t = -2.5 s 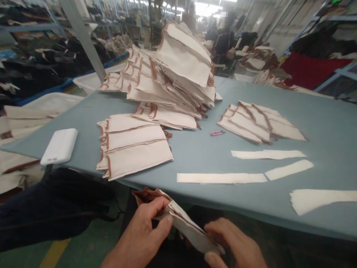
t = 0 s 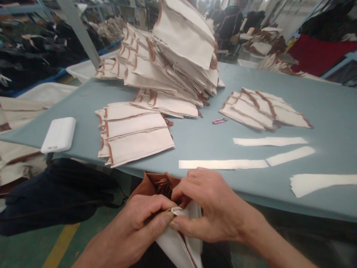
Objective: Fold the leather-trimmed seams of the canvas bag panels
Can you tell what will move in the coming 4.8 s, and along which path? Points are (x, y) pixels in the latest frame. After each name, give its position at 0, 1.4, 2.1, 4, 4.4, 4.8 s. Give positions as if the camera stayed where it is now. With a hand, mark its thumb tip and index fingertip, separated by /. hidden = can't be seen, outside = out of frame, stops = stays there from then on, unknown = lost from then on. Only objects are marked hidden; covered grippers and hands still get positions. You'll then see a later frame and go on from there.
leather-trimmed canvas bag: (176, 223) (177, 228) (183, 220) (177, 217) (181, 204) (176, 199)
left hand: (171, 214)/(176, 227) (169, 203)/(173, 210) (172, 196)/(174, 205) (193, 239)/(195, 252) (178, 189)/(179, 194) (174, 184)/(175, 190)
right hand: (172, 218)/(177, 210) (180, 207)/(179, 209) (185, 200)/(185, 205) (193, 206)/(194, 217) (189, 170)/(190, 168) (187, 163)/(186, 167)

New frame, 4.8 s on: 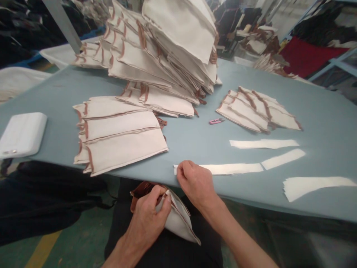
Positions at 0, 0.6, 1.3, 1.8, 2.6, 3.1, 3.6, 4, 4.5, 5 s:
leather-trimmed canvas bag: (169, 213) (175, 216) (179, 215) (179, 214) (192, 243) (175, 237) (175, 246) (173, 237) (170, 241) (167, 238)
white fabric strip: (219, 169) (220, 168) (251, 165) (298, 162) (203, 209) (191, 215) (186, 210) (187, 219) (183, 224) (183, 222)
left hand: (167, 195)/(168, 201) (181, 184)/(183, 170) (178, 185)/(181, 168) (178, 183)/(179, 167) (192, 206)/(196, 193) (205, 228)/(202, 250) (185, 242)/(169, 237) (177, 228)/(164, 240) (176, 217)/(169, 239) (173, 217)/(169, 237)
right hand: (182, 169)/(180, 174) (198, 165)/(199, 175) (295, 150)/(289, 154) (337, 148)/(349, 161) (237, 197)/(234, 216) (207, 226)/(201, 219) (192, 205)/(190, 218) (188, 219)/(189, 230) (183, 227)/(187, 237) (177, 225)/(182, 233)

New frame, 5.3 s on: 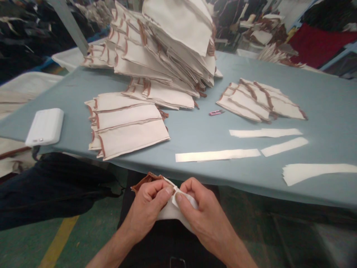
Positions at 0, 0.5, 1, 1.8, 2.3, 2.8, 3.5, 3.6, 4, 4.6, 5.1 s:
leather-trimmed canvas bag: (169, 205) (172, 203) (172, 206) (171, 209) (178, 226) (171, 220) (172, 231) (172, 233) (173, 232) (180, 231) (180, 227)
white fabric strip: (184, 199) (187, 197) (183, 206) (185, 211) (184, 220) (179, 223) (187, 243) (188, 247) (186, 249) (196, 246) (190, 246)
left hand: (174, 187)/(169, 206) (177, 189)/(175, 200) (177, 200)/(176, 209) (177, 202)/(180, 208) (171, 206)/(178, 216) (162, 200)/(172, 204) (161, 220)/(175, 223) (162, 221)/(172, 224) (166, 222)/(163, 235) (184, 212)/(171, 232) (181, 213)/(166, 233)
right hand: (177, 195)/(183, 203) (178, 188)/(182, 197) (174, 194)/(181, 203) (185, 190)/(184, 189) (179, 214)/(166, 184) (178, 200)/(180, 209) (187, 217)/(181, 221) (192, 219)/(185, 225) (191, 223)/(184, 230) (196, 217)/(195, 223) (186, 210)/(192, 222)

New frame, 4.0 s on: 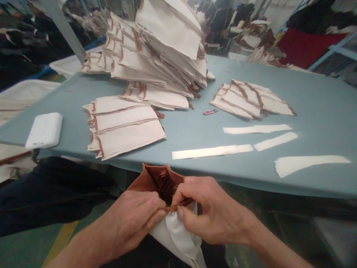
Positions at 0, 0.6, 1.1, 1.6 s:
leather-trimmed canvas bag: (169, 220) (176, 219) (176, 215) (176, 208)
white fabric strip: (181, 234) (190, 231) (185, 231) (198, 237)
left hand: (162, 210)/(160, 224) (180, 202)/(168, 221) (176, 202)/(163, 221) (179, 219)/(182, 235)
right hand: (186, 211)/(180, 217) (191, 206)/(189, 210) (181, 199)/(187, 210) (181, 206)/(197, 214)

